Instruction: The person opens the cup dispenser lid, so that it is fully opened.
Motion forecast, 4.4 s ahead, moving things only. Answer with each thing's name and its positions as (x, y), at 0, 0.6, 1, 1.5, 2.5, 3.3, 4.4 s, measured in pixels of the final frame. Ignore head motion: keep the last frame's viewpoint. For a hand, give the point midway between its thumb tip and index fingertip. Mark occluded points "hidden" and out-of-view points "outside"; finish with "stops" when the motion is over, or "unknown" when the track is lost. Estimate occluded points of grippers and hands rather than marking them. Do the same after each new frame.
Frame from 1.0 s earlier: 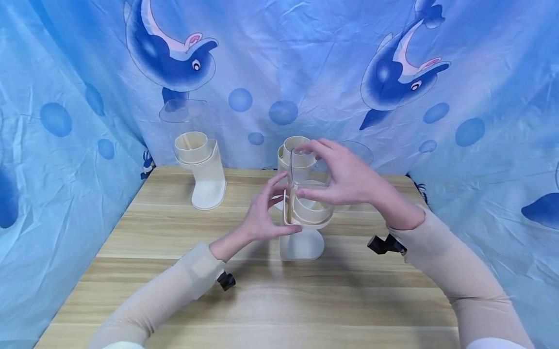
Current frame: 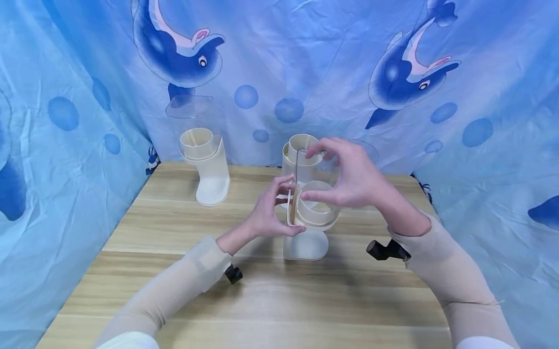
left hand: (295, 203) (295, 209) (295, 206) (295, 206) (320, 177) (312, 175) (298, 199)
right hand: (299, 177) (304, 177) (303, 179) (305, 176) (315, 212) (314, 213) (313, 175)

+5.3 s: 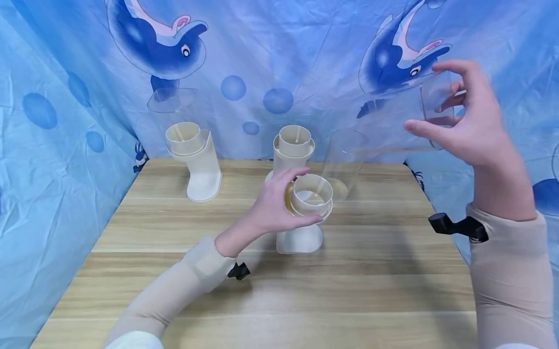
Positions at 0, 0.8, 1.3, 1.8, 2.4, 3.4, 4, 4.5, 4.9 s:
cream cup dispenser base: (303, 214) (297, 216) (291, 216) (276, 203) (249, 173) (250, 160) (247, 152) stops
clear plastic dispenser cover: (404, 121) (416, 131) (410, 144) (390, 163) (385, 173) (378, 181) stops
left hand: (310, 192) (308, 190) (299, 191) (274, 171) (246, 139) (242, 127) (197, 86) (156, 107) (171, 126)
right hand: (418, 95) (443, 93) (436, 104) (409, 125) (389, 145) (379, 157) (384, 156) stops

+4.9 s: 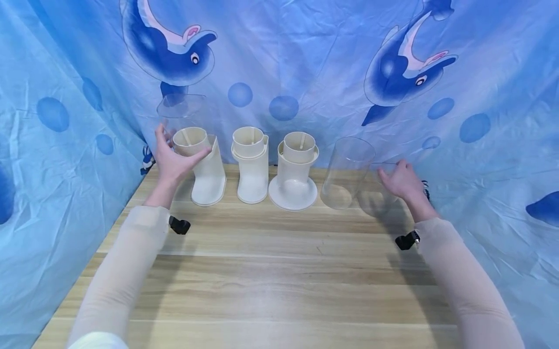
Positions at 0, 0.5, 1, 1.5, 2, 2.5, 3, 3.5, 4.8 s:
cream cup dispenser base: (204, 167) (204, 166) (199, 171) (218, 189) (256, 206) (287, 220) (298, 231) (300, 236) (301, 239)
clear plastic dispenser cover: (188, 124) (186, 123) (176, 121) (195, 129) (250, 150) (289, 171) (307, 182) (309, 189) (312, 193)
left hand: (180, 131) (179, 132) (170, 133) (191, 156) (237, 171) (277, 190) (293, 201) (294, 210) (282, 200)
right hand: (389, 164) (388, 165) (389, 163) (389, 163) (389, 164) (408, 141) (333, 169) (327, 179) (338, 192)

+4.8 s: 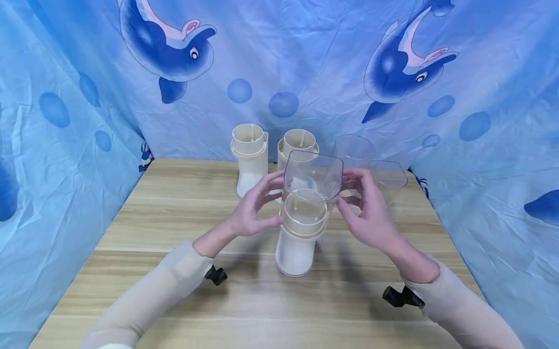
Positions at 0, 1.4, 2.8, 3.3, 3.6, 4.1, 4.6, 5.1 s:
cream cup dispenser base: (300, 233) (303, 231) (303, 231) (303, 230) (303, 231) (304, 231) (303, 221) (304, 225)
left hand: (280, 195) (293, 211) (298, 211) (299, 211) (299, 212) (299, 214) (298, 206) (290, 206)
right hand: (337, 187) (295, 176) (294, 184) (294, 183) (293, 181) (294, 185) (296, 174) (302, 176)

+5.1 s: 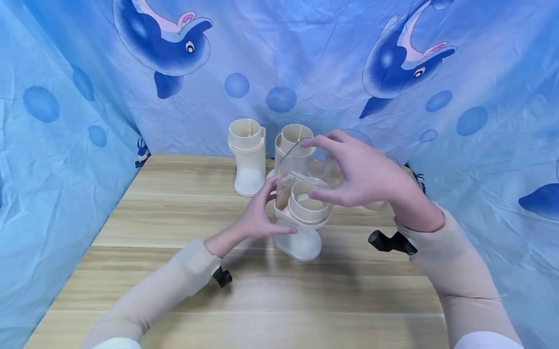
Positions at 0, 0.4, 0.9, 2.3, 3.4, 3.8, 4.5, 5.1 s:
right hand: (298, 170) (288, 162) (283, 162) (285, 158) (303, 163) (305, 167) (286, 160) (288, 162)

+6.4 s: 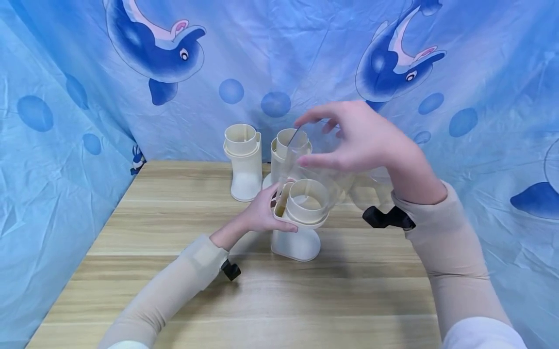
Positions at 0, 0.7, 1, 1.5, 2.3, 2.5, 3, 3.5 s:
clear plastic dispenser cover: (318, 165) (370, 132) (393, 125) (415, 135) (417, 160) (412, 167) (403, 178) (402, 182)
right hand: (293, 144) (368, 87) (395, 80) (423, 84) (432, 115) (427, 125) (413, 147) (405, 159)

